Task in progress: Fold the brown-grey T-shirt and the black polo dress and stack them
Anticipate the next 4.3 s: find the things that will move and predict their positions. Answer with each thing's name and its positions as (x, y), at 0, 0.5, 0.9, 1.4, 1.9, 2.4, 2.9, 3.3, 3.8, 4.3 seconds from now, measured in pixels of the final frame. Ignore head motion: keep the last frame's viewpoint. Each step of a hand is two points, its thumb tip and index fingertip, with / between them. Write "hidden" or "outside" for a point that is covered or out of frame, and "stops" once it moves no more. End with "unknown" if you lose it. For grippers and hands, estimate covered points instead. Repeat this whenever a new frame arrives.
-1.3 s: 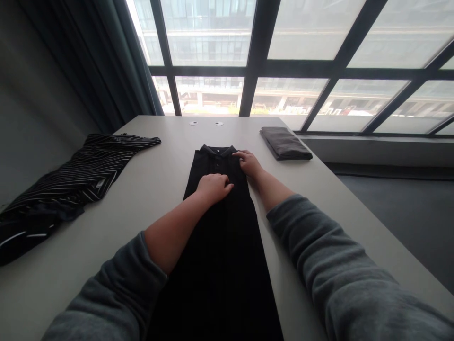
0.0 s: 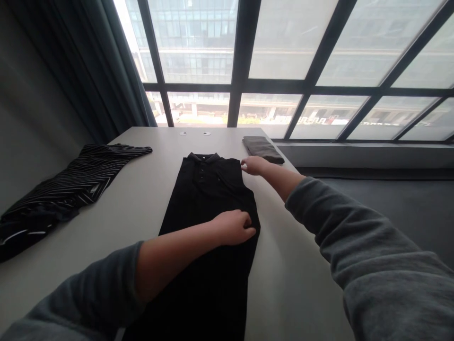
black polo dress: (206, 232) (206, 228) (210, 225) (209, 233) (217, 233) (220, 230) (220, 230) (219, 231) (213, 228) (214, 231)
left hand: (257, 232)/(252, 227) outside/(265, 327) outside (243, 236)/(245, 233) (231, 159)/(226, 161) (241, 159)/(238, 160) (241, 163)/(239, 160) (239, 162)/(235, 162) (245, 172)/(243, 167) (243, 170)/(240, 165)
right hand: (243, 169)/(241, 166) (252, 272)/(244, 267) (269, 270)/(270, 266) (248, 190)/(248, 185) (250, 188)/(248, 184) (253, 187)/(247, 185) (254, 189)/(250, 188) (251, 191)/(246, 190) (252, 190)/(247, 189) (249, 188)/(250, 190)

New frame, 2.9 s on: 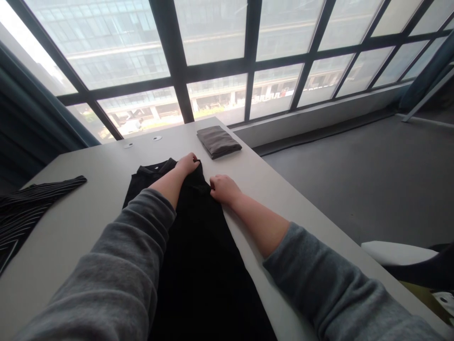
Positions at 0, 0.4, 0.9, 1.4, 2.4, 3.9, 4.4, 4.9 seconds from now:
black polo dress: (196, 244) (195, 245) (188, 246) (188, 249) (176, 263) (193, 249) stops
left hand: (198, 162)/(196, 160) (195, 162)/(193, 163) (203, 173)/(202, 167) (199, 171)/(198, 165) outside/(268, 314) (195, 168)/(191, 169) (199, 164)/(194, 168) (202, 162)/(195, 163)
right hand: (214, 190)/(211, 189) (212, 192)/(207, 193) (212, 192)/(207, 192) (209, 190)/(212, 191) (203, 203)/(195, 193) (213, 189)/(210, 186) (212, 188)/(210, 185) (209, 194)/(203, 190)

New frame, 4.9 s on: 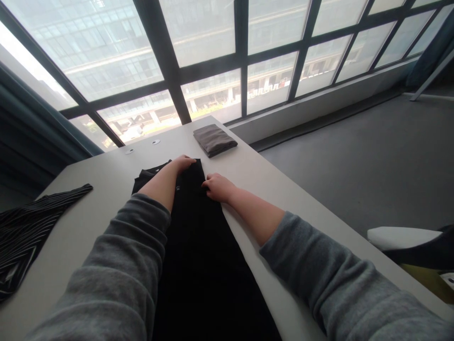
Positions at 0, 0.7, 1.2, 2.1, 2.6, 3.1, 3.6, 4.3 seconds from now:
black polo dress: (195, 244) (193, 245) (194, 246) (186, 247) (191, 247) (195, 244) (195, 245) (188, 246)
left hand: (199, 161)/(193, 162) (196, 162)/(197, 163) (201, 168)/(202, 162) (197, 194)/(199, 192) (183, 175)/(180, 173) (199, 170)/(198, 163) (197, 167)/(197, 161) (204, 192)/(203, 181)

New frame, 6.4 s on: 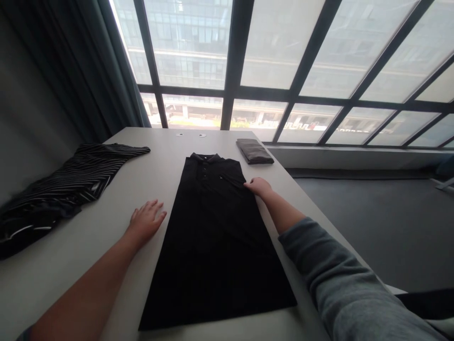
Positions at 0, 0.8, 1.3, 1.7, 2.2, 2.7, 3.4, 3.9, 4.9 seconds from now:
black polo dress: (214, 224) (220, 218) (221, 217) (200, 221) (201, 217) (200, 215) (198, 222) (198, 222) (202, 229)
left hand: (163, 210)/(163, 204) (289, 278)/(294, 278) (278, 280)/(283, 281) (240, 279)/(243, 282) (205, 285)/(210, 287) (204, 288)/(210, 288) (222, 292)/(223, 256) (172, 309)/(188, 278) (145, 290)/(162, 284)

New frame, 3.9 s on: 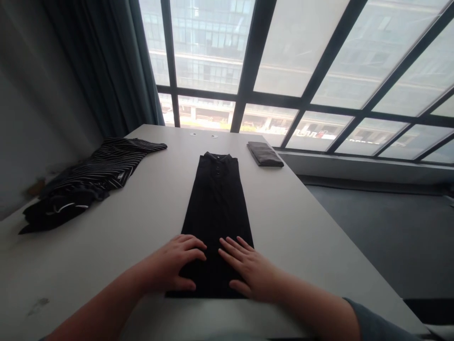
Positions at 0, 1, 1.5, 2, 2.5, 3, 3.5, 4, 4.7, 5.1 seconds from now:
black polo dress: (216, 210) (223, 221) (231, 233) (241, 247) (233, 216) (231, 213) (236, 219) (244, 228) stops
left hand: (192, 286)/(206, 261) (169, 267)/(183, 264) (179, 289)/(201, 289) (182, 279)/(196, 271) (195, 223)/(192, 223) (193, 219)/(192, 214) (189, 226)/(189, 225) (206, 266)/(219, 248) (189, 269)/(212, 264) (188, 234)/(195, 220)
right hand: (231, 285)/(217, 251) (255, 279)/(241, 275) (270, 290)/(255, 283) (280, 265)/(269, 258) (256, 223)/(250, 220) (252, 221)/(252, 217) (256, 220)/(256, 221) (237, 270)/(225, 243) (263, 270)/(242, 257) (258, 245)/(247, 229)

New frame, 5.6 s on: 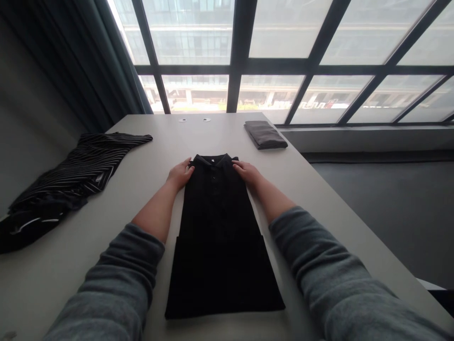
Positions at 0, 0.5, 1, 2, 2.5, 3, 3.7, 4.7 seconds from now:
black polo dress: (220, 227) (219, 227) (219, 226) (222, 248) (222, 251) (224, 256) (229, 248) (216, 251)
left hand: (193, 168)/(191, 159) (192, 164)/(191, 162) (189, 159)/(184, 151) (182, 198)/(186, 192) (187, 194)/(187, 191) (196, 199)/(202, 195) (240, 204)/(244, 203) (183, 189)/(191, 185)
right hand: (234, 165)/(231, 162) (235, 159)/(233, 156) (241, 158)/(242, 155) (252, 197)/(246, 194) (249, 192)/(248, 191) (256, 194)/(249, 193) (244, 184)/(234, 179) (202, 204)/(191, 198)

